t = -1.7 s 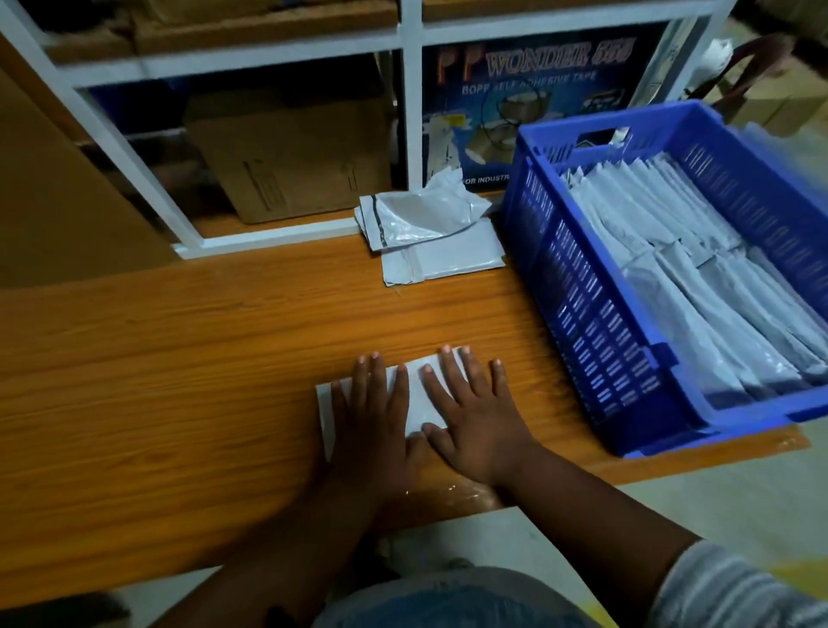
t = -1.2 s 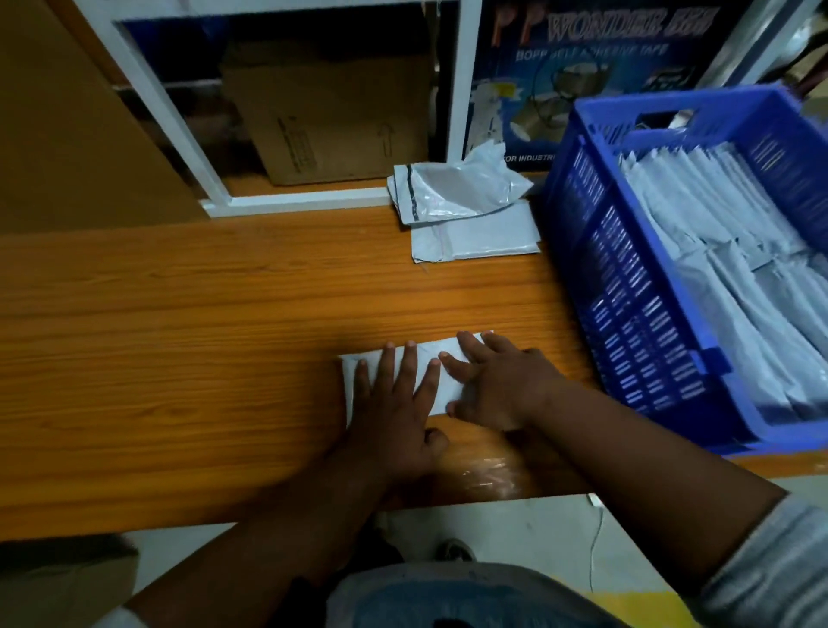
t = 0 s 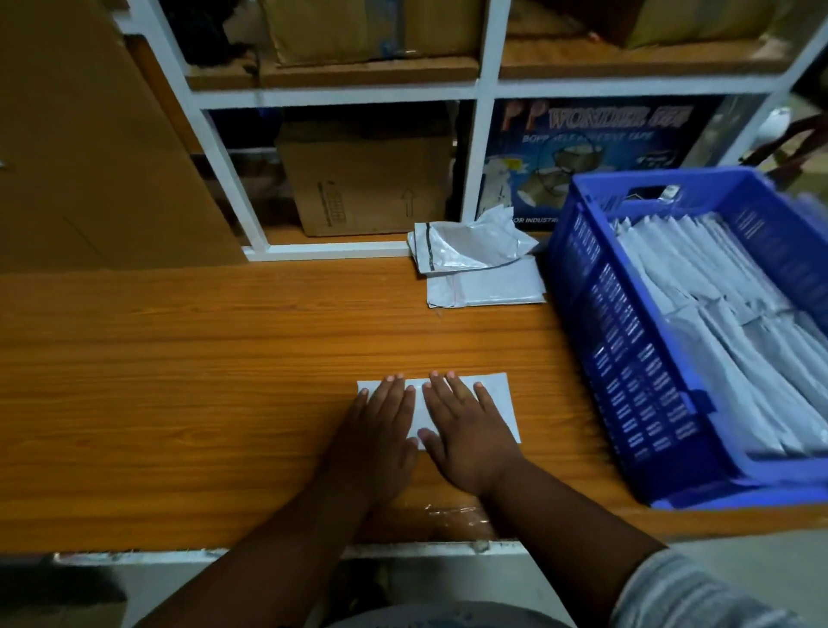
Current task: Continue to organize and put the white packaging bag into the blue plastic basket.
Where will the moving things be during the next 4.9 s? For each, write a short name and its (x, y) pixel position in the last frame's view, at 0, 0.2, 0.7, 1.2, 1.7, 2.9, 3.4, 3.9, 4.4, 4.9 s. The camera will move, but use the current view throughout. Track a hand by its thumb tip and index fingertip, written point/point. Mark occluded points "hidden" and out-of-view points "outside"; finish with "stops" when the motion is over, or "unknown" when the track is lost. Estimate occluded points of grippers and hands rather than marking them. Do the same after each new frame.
white packaging bag: (437, 412) (432, 412) (435, 411) (431, 413) (427, 423) (725, 390) (715, 394) hidden hidden hidden
white packaging bag: (476, 242) (476, 242) (476, 242) (476, 242) (476, 242) (476, 242) (476, 242) (476, 242) (464, 240) (469, 262)
left hand: (413, 442)/(409, 394) (411, 443)/(398, 391) (422, 427)/(415, 387) (386, 436)/(361, 391) (375, 405)/(362, 413) (698, 380)/(686, 313) (697, 380)/(688, 313) (605, 290)/(591, 287) (439, 241)/(404, 234) (431, 250)/(429, 251)
right hand: (424, 428)/(429, 386) (447, 425)/(462, 378) (439, 430)/(437, 384) (491, 418)/(498, 376) (418, 416)/(432, 383) (709, 369)/(738, 360) (708, 422)/(664, 380) (652, 274)/(662, 277) (479, 268)/(486, 244) (492, 250)/(512, 236)

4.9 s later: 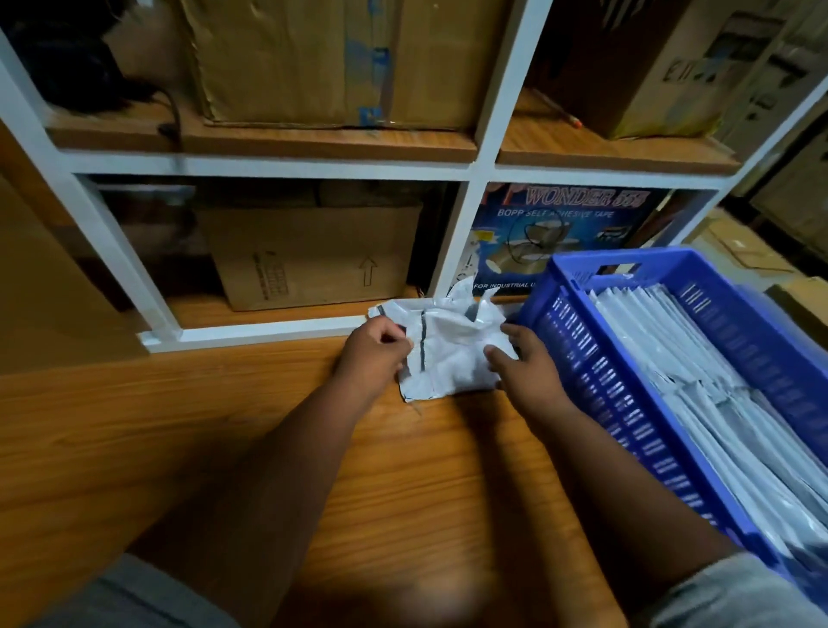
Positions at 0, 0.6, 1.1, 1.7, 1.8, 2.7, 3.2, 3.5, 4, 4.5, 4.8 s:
white packaging bag: (450, 350) (442, 536) (410, 545) (415, 555) (415, 562) (405, 565) (414, 563) (412, 564) (409, 570) (404, 557) (400, 562)
left hand: (410, 342)/(408, 343) (362, 581)/(368, 577) outside/(313, 589) outside/(349, 561) outside/(333, 570) (446, 589)/(433, 515) (417, 560)/(408, 498) (414, 581)/(399, 515) (384, 572)/(379, 505) outside/(347, 574) outside/(351, 572)
right hand: (486, 346)/(499, 323) (522, 547)/(513, 503) (531, 577)/(521, 558) (494, 557)/(497, 535) (512, 575)/(510, 533) (449, 554)/(447, 493) (431, 537)/(421, 492) (420, 562)/(418, 498) (418, 558)/(416, 496) outside/(369, 563) outside/(363, 552)

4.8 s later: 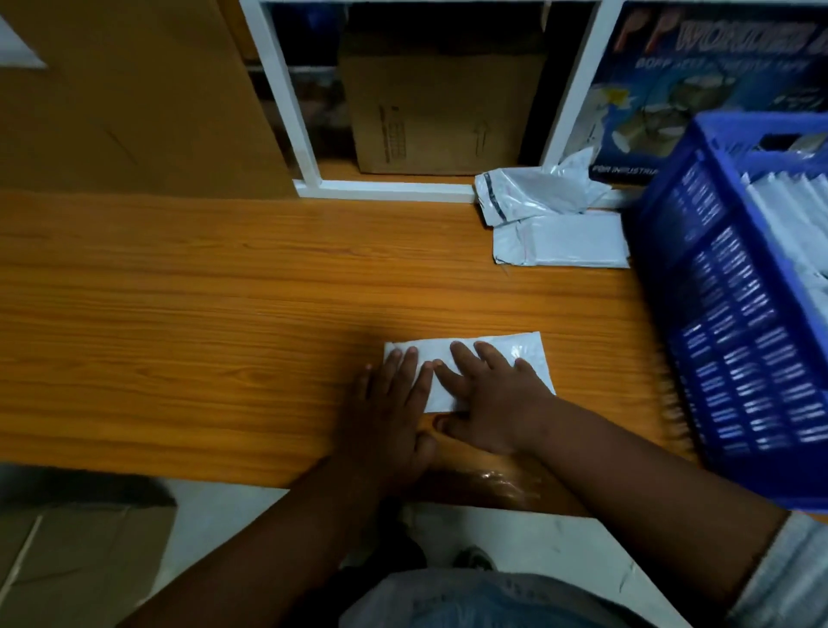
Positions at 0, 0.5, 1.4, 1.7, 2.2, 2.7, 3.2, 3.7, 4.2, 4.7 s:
white packaging bag: (466, 373) (465, 376) (473, 377) (482, 380) (472, 376) (468, 374) (470, 377) (453, 378) (506, 350) outside
left hand: (425, 435)/(425, 368) (471, 426)/(470, 369) (494, 429)/(500, 369) (461, 374)/(466, 341) (405, 389)/(396, 345) (451, 384)/(446, 343) (442, 381)/(433, 337) (405, 383)/(376, 344) (426, 311)/(406, 322) (643, 247)/(612, 266)
right hand: (437, 417)/(437, 356) (461, 410)/(479, 353) (497, 408)/(511, 355) (493, 384)/(496, 343) (515, 384)/(532, 336) (466, 386)/(480, 340) (493, 372)/(499, 332) (500, 388)/(511, 331) (499, 331)/(522, 330) outside

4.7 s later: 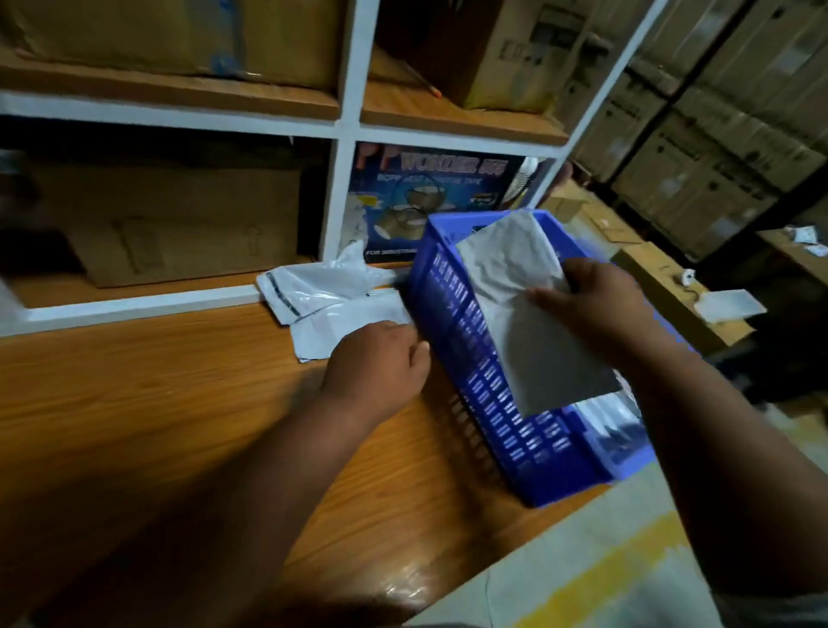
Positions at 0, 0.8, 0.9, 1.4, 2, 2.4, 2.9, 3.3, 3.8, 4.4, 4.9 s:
white packaging bag: (533, 315) (577, 393) (579, 395) (538, 396) (590, 390) hidden hidden hidden hidden hidden hidden
white packaging bag: (317, 284) (317, 284) (317, 284) (317, 284) (317, 284) (317, 284) (321, 282) (318, 339) (323, 483) (345, 482) (330, 486)
left hand: (425, 340)/(407, 360) (537, 350)/(507, 390) (537, 350)/(511, 393) (539, 351)/(509, 397) (489, 313)/(456, 350) (323, 318)/(313, 321) (290, 292)/(272, 299) (256, 362)/(276, 346) (238, 538)/(254, 526) (330, 476)/(311, 444) (350, 475)/(335, 435)
right hand: (530, 291)/(559, 302) (565, 397)/(599, 396) (565, 376)/(580, 352) (553, 437)/(498, 393) (537, 307)/(549, 306) (375, 333)/(374, 318) (341, 373)/(337, 354) (371, 372)/(365, 353) (368, 517)/(347, 467) (360, 449)/(354, 407) (362, 465)/(359, 421)

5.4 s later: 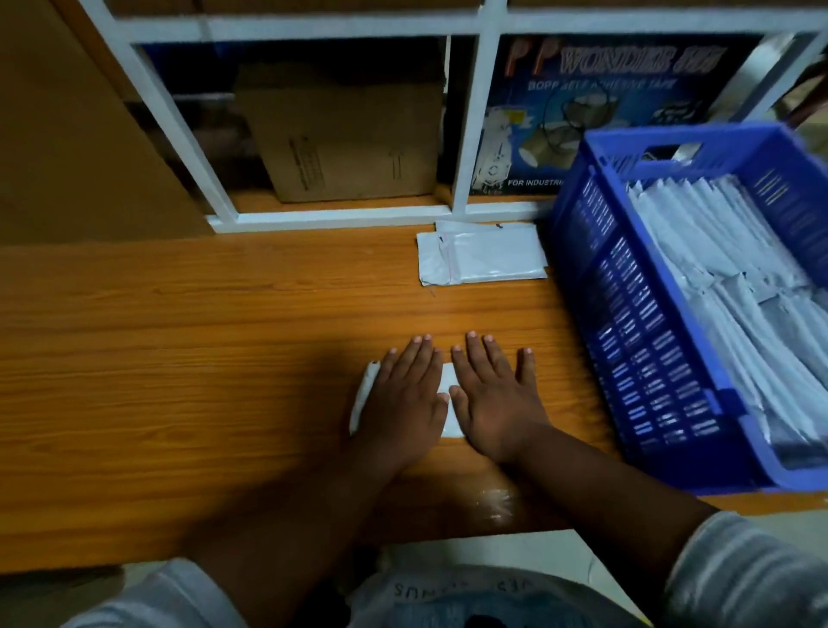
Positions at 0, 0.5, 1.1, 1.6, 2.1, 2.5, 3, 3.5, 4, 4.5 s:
left hand: (440, 393)/(436, 352) (417, 403)/(416, 359) (390, 388)/(377, 343) (406, 440)/(385, 378) (442, 453)/(424, 385) (450, 454)/(432, 386) (428, 428)/(418, 379) (382, 421)/(372, 380) (377, 435)/(359, 383) (417, 426)/(407, 375)
right hand: (455, 385)/(459, 344) (425, 384)/(431, 346) (420, 382)/(427, 344) (404, 432)/(403, 383) (437, 404)/(427, 369) (451, 435)/(450, 378) (442, 433)/(431, 387) (489, 398)/(490, 365) (485, 412)/(495, 360) (436, 419)/(436, 369)

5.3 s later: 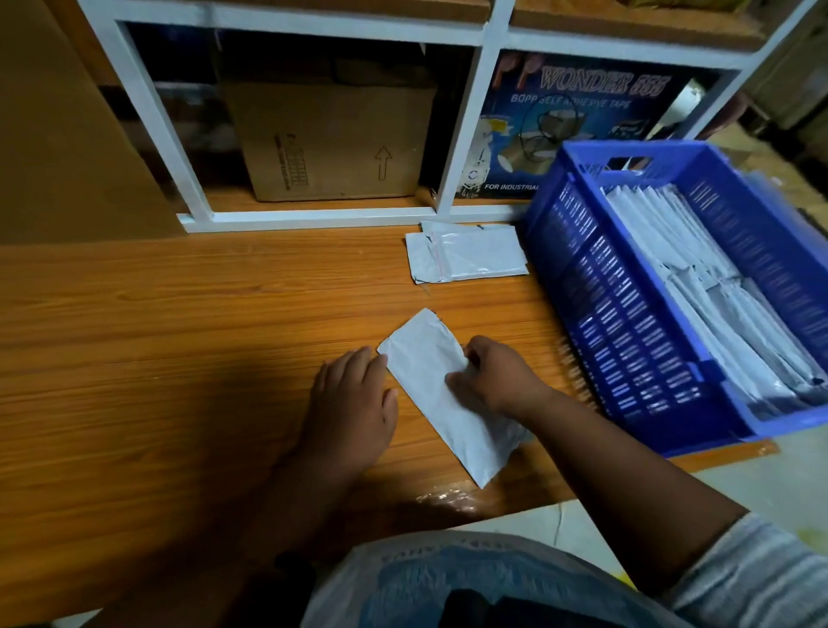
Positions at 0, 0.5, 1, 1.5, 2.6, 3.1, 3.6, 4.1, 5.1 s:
white packaging bag: (453, 395) (621, 277) (724, 335) (710, 348) (690, 361) hidden hidden hidden hidden
white packaging bag: (467, 254) (467, 254) (467, 254) (467, 254) (467, 254) (467, 254) (469, 255) (450, 263) (456, 406)
left hand: (391, 394)/(380, 360) (557, 314)/(546, 317) (717, 331)/(687, 294) (706, 330)/(686, 288) (712, 331)/(683, 289) (545, 259)/(538, 237) (442, 278)/(441, 238) (438, 250)/(449, 257) (410, 378)/(407, 379)
right hand: (449, 375)/(466, 367) (633, 253)/(662, 259) (724, 297)/(762, 304) (703, 341)/(723, 336) (677, 349)/(652, 320) (568, 245)/(556, 225) (484, 307)/(489, 277) (511, 312)/(533, 250) (497, 366)/(496, 320)

